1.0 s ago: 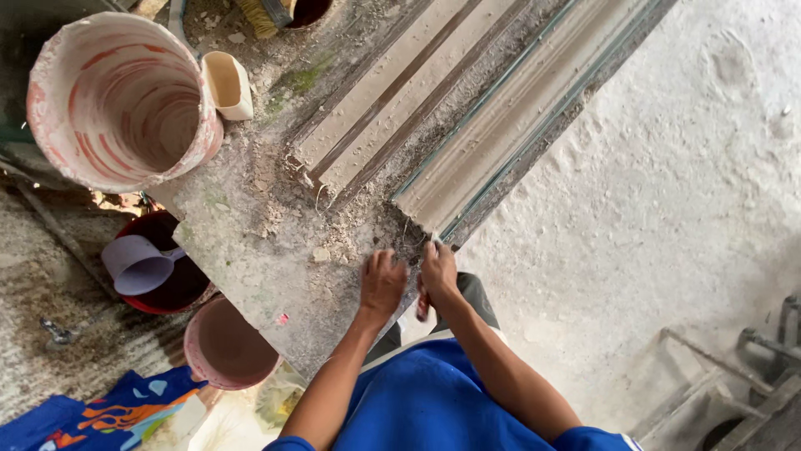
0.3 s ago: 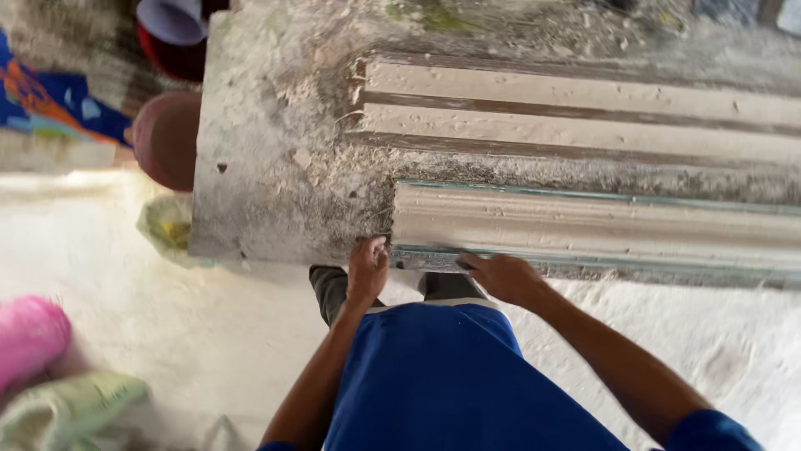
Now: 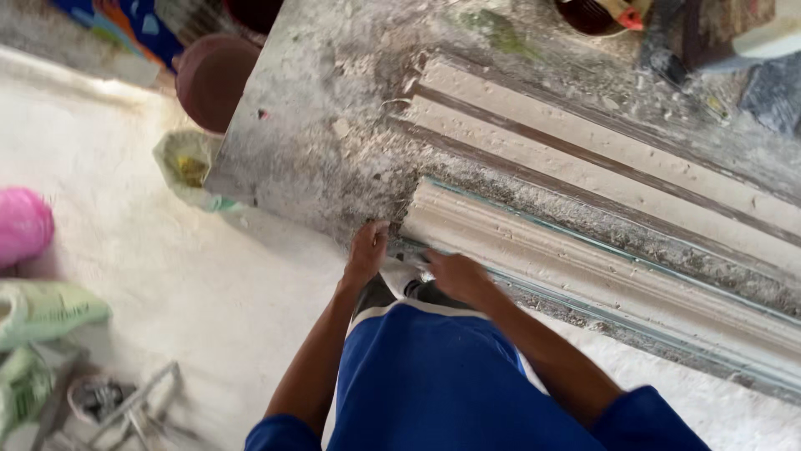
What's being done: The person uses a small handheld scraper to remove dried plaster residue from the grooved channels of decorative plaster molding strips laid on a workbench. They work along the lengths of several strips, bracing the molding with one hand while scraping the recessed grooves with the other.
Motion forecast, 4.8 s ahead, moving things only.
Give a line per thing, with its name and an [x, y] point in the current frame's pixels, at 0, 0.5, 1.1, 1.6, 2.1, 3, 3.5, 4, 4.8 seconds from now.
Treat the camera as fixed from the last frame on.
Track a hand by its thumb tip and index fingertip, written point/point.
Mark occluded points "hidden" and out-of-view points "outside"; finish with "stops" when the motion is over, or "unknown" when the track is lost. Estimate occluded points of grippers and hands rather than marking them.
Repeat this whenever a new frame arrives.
small red-handled scraper: [427, 258] [433, 252] [400, 219] [410, 223] [522, 303] [437, 291] [582, 346] [531, 327] [579, 346]
left hand: [385, 227]/[388, 216] [380, 221]/[385, 207] [381, 219]/[383, 204] [371, 216]/[370, 204] [375, 209]/[374, 208] [416, 250]/[427, 234] [431, 260]/[442, 225] [434, 265]/[449, 230] [526, 292]/[544, 264]
right hand: [426, 266]/[426, 251] [423, 257]/[424, 245] [412, 220]/[420, 219] [421, 232]/[423, 220] [517, 310]/[517, 305] [483, 286]/[465, 284] [620, 338]/[587, 331] [570, 325]/[549, 318] [630, 341]/[604, 338]

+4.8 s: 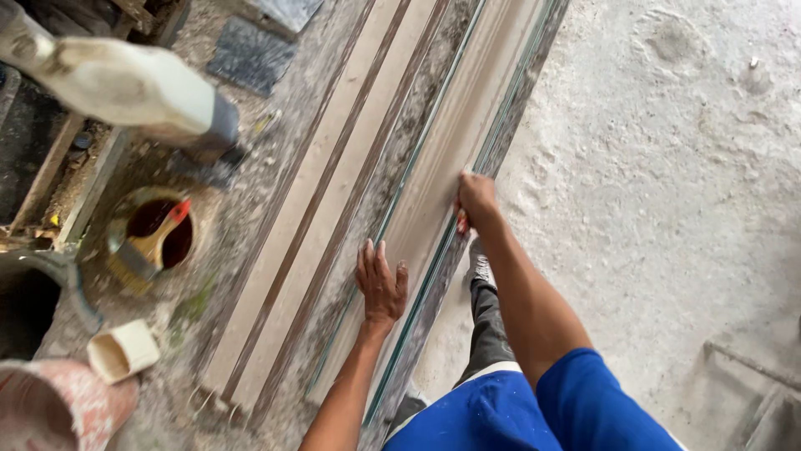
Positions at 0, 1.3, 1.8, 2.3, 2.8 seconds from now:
small red-handled scraper: [463, 210] [516, 91] outside [522, 55] [466, 166]
left hand: [403, 264]/[380, 241] [440, 172]/[422, 157] [486, 74]/[465, 62] [471, 82]/[457, 73] [431, 136]/[420, 130]
right hand: [457, 162]/[454, 186] [513, 43]/[511, 60] outside [535, 11]/[525, 27] [467, 150]/[470, 150]

